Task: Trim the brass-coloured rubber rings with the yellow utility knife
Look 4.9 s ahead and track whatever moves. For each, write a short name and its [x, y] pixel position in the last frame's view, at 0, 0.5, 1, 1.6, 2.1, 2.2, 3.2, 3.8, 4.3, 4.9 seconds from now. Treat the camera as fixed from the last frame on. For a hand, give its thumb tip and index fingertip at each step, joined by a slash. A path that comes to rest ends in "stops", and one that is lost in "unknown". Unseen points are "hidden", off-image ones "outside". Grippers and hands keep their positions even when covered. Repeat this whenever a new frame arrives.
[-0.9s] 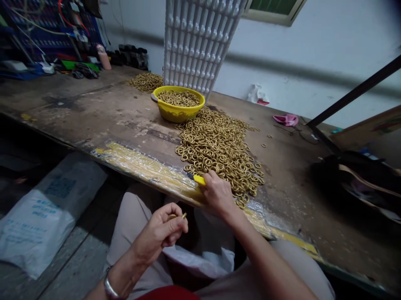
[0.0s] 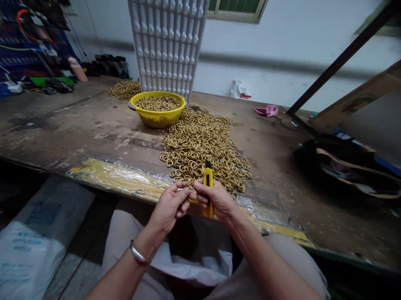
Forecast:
yellow utility knife: [208, 187] [196, 198] [195, 192] [194, 195] [198, 202] [191, 212] [201, 186] [203, 198] [188, 209] [209, 187]
brass-coloured rubber ring: [191, 187] [182, 196] [184, 218] hidden hidden hidden hidden hidden hidden hidden
brass-coloured rubber ring: hidden hidden hidden hidden hidden hidden hidden [185, 202] [177, 203] [179, 218]
handful of brass-coloured rubber rings: hidden hidden hidden [164, 226] [163, 220] [163, 218] hidden [170, 229] hidden hidden
left hand: [191, 187]/[189, 185] [184, 200]/[180, 205] [185, 221]/[176, 231] [173, 206]/[176, 205] [182, 218]/[178, 222] [178, 214]/[173, 218] [177, 222]/[177, 221] [182, 206]/[186, 206] [177, 208]/[174, 215] [179, 222]/[172, 235]
right hand: [196, 183]/[198, 186] [190, 200]/[194, 207] [202, 198]/[201, 199] [190, 204]/[192, 208] [187, 209]/[194, 217] [189, 214]/[192, 219] [205, 191]/[206, 192] [191, 197]/[190, 200] [191, 210]/[189, 212] [207, 190]/[209, 194]

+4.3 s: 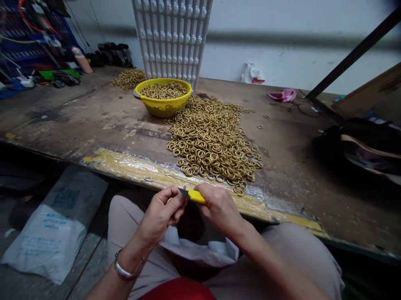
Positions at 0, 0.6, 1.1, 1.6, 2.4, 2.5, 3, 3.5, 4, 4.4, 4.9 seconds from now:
yellow utility knife: [196, 196] [217, 176] [213, 180] [210, 189] [194, 199] [194, 199] [194, 196] [217, 177] [207, 188] [207, 184] [200, 194]
brass-coloured rubber ring: [185, 190] [187, 204] hidden hidden hidden hidden hidden hidden hidden hidden hidden
brass-coloured rubber ring: hidden hidden hidden [194, 199] [183, 193] [183, 193] [181, 198] [174, 202] hidden hidden hidden
handful of brass-coloured rubber rings: hidden hidden [177, 214] [179, 218] [167, 206] [167, 206] [167, 211] [166, 215] [178, 205] [174, 203] [169, 207]
left hand: [185, 195]/[182, 201] [187, 207]/[180, 219] [188, 195]/[188, 195] [192, 202]/[195, 208] [181, 202]/[183, 204] [181, 204]/[183, 206] [182, 211]/[182, 221] [173, 197]/[179, 198] [193, 200]/[189, 195] [189, 197]/[187, 201] [185, 203]/[185, 205]
right hand: [199, 197]/[196, 199] [215, 179]/[217, 183] [207, 186]/[211, 192] [196, 198]/[201, 205] [198, 200]/[195, 199] [198, 200]/[195, 200] [205, 196]/[199, 195] [224, 182]/[224, 184] [191, 192]/[196, 198] [192, 190]/[195, 196] [193, 198]/[189, 201]

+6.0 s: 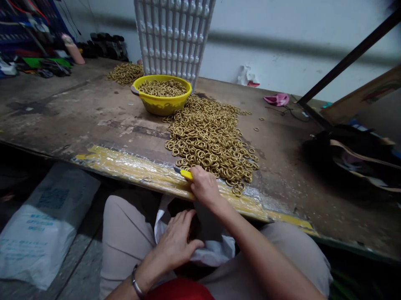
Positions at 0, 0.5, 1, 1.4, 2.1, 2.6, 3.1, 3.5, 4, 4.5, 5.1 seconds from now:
yellow utility knife: [186, 174] [201, 179] [187, 199] [188, 187] [198, 175] [195, 190] [186, 202] [202, 179] [184, 172] [198, 188] [191, 204]
brass-coloured rubber ring: hidden [182, 190] [177, 190] [177, 201] hidden hidden hidden hidden hidden hidden hidden
brass-coloured rubber ring: hidden hidden hidden hidden [182, 183] [179, 191] [179, 195] [184, 209] hidden hidden hidden
handful of brass-coloured rubber rings: hidden hidden hidden hidden hidden [172, 211] [174, 225] [176, 237] [165, 218] [170, 207] [171, 221]
left hand: [198, 238]/[197, 214] [178, 188]/[182, 191] [178, 196]/[178, 205] [180, 209]/[179, 218] [180, 195]/[179, 193] [180, 198]/[178, 196] [180, 200]/[176, 200] [184, 213]/[177, 217] [170, 204]/[174, 206] [184, 203]/[181, 201] [185, 204]/[182, 207]
right hand: [197, 180]/[191, 178] [187, 185]/[187, 188] [194, 200]/[189, 200] [199, 188]/[195, 189] [185, 181]/[191, 191] [183, 192]/[186, 206] [193, 203]/[190, 204] [208, 187]/[204, 187] [192, 177]/[189, 178] [183, 192]/[194, 197] [200, 206]/[196, 205]

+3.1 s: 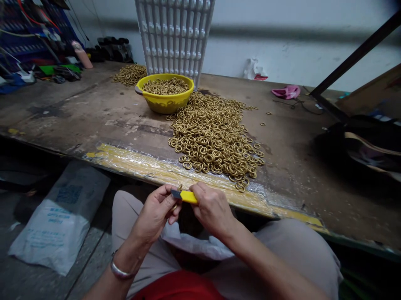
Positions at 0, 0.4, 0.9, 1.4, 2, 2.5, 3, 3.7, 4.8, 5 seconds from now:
yellow utility knife: [188, 197] [204, 174] [187, 168] [199, 182] [193, 198] [190, 172] [193, 169] [200, 176] [200, 187] [200, 177]
brass-coloured rubber ring: [180, 188] [185, 201] hidden hidden hidden hidden hidden hidden hidden hidden
brass-coloured rubber ring: hidden hidden hidden [184, 190] [184, 192] [188, 204] hidden hidden hidden hidden
brass-coloured rubber ring: hidden hidden hidden hidden hidden hidden hidden [185, 185] [186, 206] [190, 209]
handful of brass-coloured rubber rings: [175, 216] [177, 228] [168, 210] [172, 201] [173, 213] [174, 227] [170, 208] [172, 209] hidden hidden
left hand: [180, 193]/[177, 194] [185, 205]/[179, 209] [173, 198]/[176, 200] [186, 197]/[183, 195] [186, 197]/[184, 200] [188, 206]/[183, 215] [180, 191]/[181, 191] [180, 191]/[183, 187] [188, 212]/[183, 221] [193, 213]/[187, 223]
right hand: [194, 198]/[192, 199] [210, 182]/[206, 182] [195, 172]/[192, 173] [184, 185]/[195, 190] [202, 200]/[198, 200] [200, 176]/[195, 175] [193, 174]/[192, 176] [189, 181]/[193, 189] [211, 190]/[207, 191] [210, 180]/[205, 179]

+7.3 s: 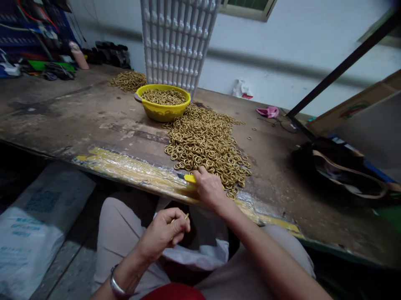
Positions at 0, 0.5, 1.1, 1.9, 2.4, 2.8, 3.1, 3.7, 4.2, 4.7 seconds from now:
yellow utility knife: [190, 178] [198, 177] [193, 189] [196, 180] [187, 176] [199, 168] [211, 170] [193, 189] [201, 176] [201, 180]
brass-coloured rubber ring: hidden [185, 190] [184, 196] [188, 210] hidden hidden hidden hidden hidden hidden
brass-coloured rubber ring: hidden hidden hidden hidden hidden hidden [193, 180] [186, 183] [198, 210] hidden
handful of brass-coloured rubber rings: [174, 221] [171, 200] [170, 204] [173, 218] [174, 219] [179, 211] [182, 196] hidden hidden hidden
left hand: [189, 220]/[184, 229] [184, 196]/[182, 195] [186, 202]/[186, 203] [189, 217]/[187, 226] [182, 204]/[183, 211] [191, 194]/[188, 192] [192, 180]/[191, 181] [187, 186]/[182, 195] [197, 212]/[193, 225] [194, 227]/[192, 227]
right hand: [200, 179]/[196, 179] [186, 182]/[191, 191] [192, 194]/[195, 200] [204, 186]/[201, 186] [197, 176]/[194, 178] [199, 175]/[198, 178] [200, 174]/[200, 180] [197, 192]/[198, 195] [206, 182]/[204, 183] [208, 185]/[207, 186]

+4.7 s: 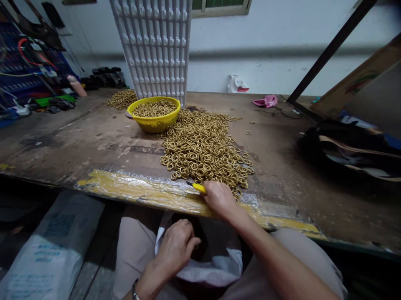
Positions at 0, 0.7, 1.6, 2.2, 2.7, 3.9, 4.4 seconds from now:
yellow utility knife: [199, 187] [197, 192] [183, 209] [199, 183] [197, 187] [183, 207] [196, 189]
brass-coloured rubber ring: hidden [187, 209] [174, 202] [182, 220] hidden hidden hidden
brass-coloured rubber ring: hidden hidden hidden hidden hidden [174, 199] [178, 211]
left hand: [197, 240]/[195, 241] [186, 215]/[187, 217] [175, 209]/[175, 215] [180, 223]/[177, 236] [180, 209]/[180, 210] [173, 205]/[174, 209] [177, 216]/[176, 225]
right hand: [206, 192]/[206, 193] [186, 201]/[194, 206] [191, 209]/[189, 209] [205, 189]/[203, 190] [192, 194]/[196, 198] [193, 209]/[190, 209] [205, 193]/[202, 194]

